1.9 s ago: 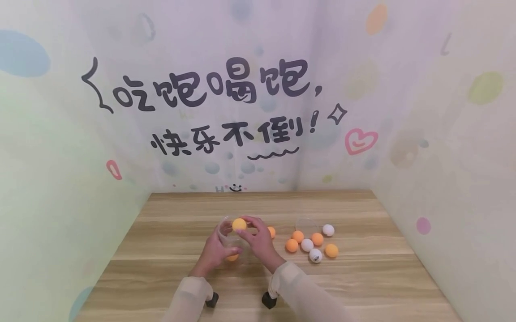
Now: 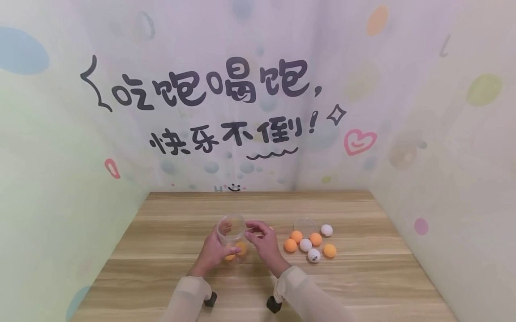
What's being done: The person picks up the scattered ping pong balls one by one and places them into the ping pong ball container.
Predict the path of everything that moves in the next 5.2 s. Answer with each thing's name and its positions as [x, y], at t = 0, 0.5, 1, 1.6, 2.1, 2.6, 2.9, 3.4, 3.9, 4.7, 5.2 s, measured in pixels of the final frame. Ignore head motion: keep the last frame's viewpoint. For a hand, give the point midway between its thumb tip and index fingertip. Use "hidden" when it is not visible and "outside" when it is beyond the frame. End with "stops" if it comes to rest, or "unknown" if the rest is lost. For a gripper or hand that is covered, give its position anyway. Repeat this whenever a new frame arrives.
orange ping pong ball: [268, 234] [268, 234] [268, 234] [268, 234] [268, 234] [268, 234] [268, 234] [265, 235] [265, 238] [264, 242] [263, 245]
right hand: [245, 228] [247, 230] [249, 231] [252, 233] [254, 234] [253, 236] [255, 237] [254, 241] [255, 242] stops

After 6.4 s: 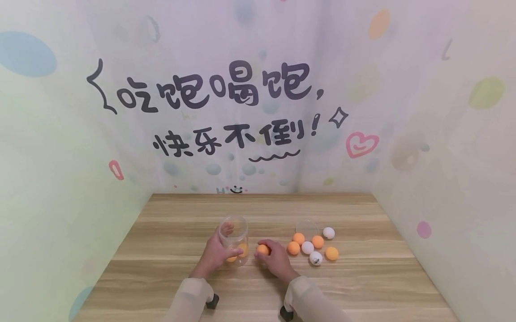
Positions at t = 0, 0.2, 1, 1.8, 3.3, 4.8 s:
orange ping pong ball: [263, 250] [263, 250] [262, 248] [261, 243] [254, 235] [244, 227]
right hand: [256, 248] [256, 247] [255, 246] [255, 240] [249, 232] [243, 224]

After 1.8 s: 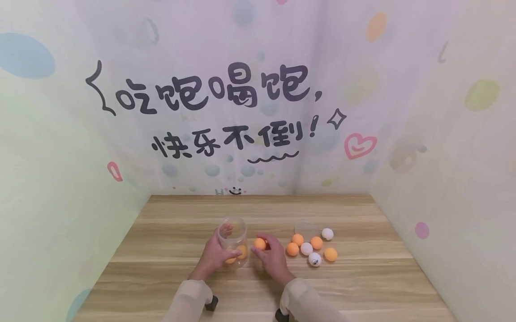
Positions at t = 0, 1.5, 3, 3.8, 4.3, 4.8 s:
orange ping pong ball: [260, 244] [253, 236] [243, 228] [239, 228] [238, 229] [233, 243]
right hand: [254, 241] [248, 233] [242, 225] [237, 225] [237, 226] [241, 228]

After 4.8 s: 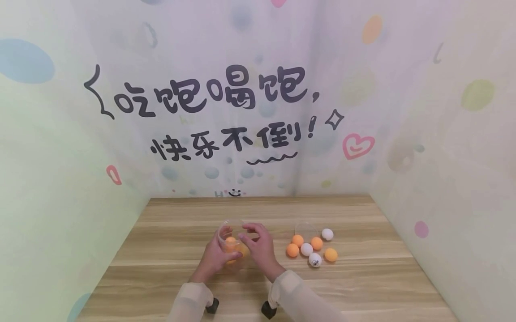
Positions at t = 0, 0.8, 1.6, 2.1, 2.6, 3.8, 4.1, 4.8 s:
right hand: [240, 230] [244, 234] [249, 243] [250, 246] [252, 249] [260, 248] [263, 247] [265, 246]

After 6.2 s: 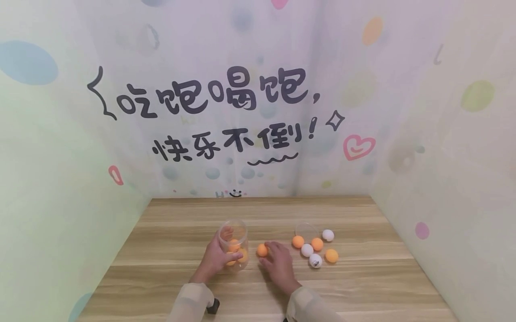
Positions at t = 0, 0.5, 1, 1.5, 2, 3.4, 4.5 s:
orange ping pong ball: [262, 250] [256, 256] [255, 258] [255, 259] [256, 259] [257, 256] [259, 250]
right hand: [262, 251] [257, 254] [253, 257] [254, 258] [254, 258] [254, 255] [257, 248]

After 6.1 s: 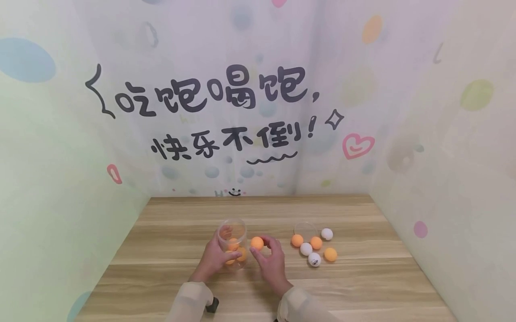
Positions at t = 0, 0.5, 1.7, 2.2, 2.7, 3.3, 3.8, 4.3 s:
orange ping pong ball: [256, 243] [256, 241] [251, 235] [251, 234] [249, 231] [245, 229] [242, 228] [234, 250]
right hand: [254, 242] [254, 240] [249, 235] [250, 234] [248, 230] [244, 227] [243, 228] [243, 232]

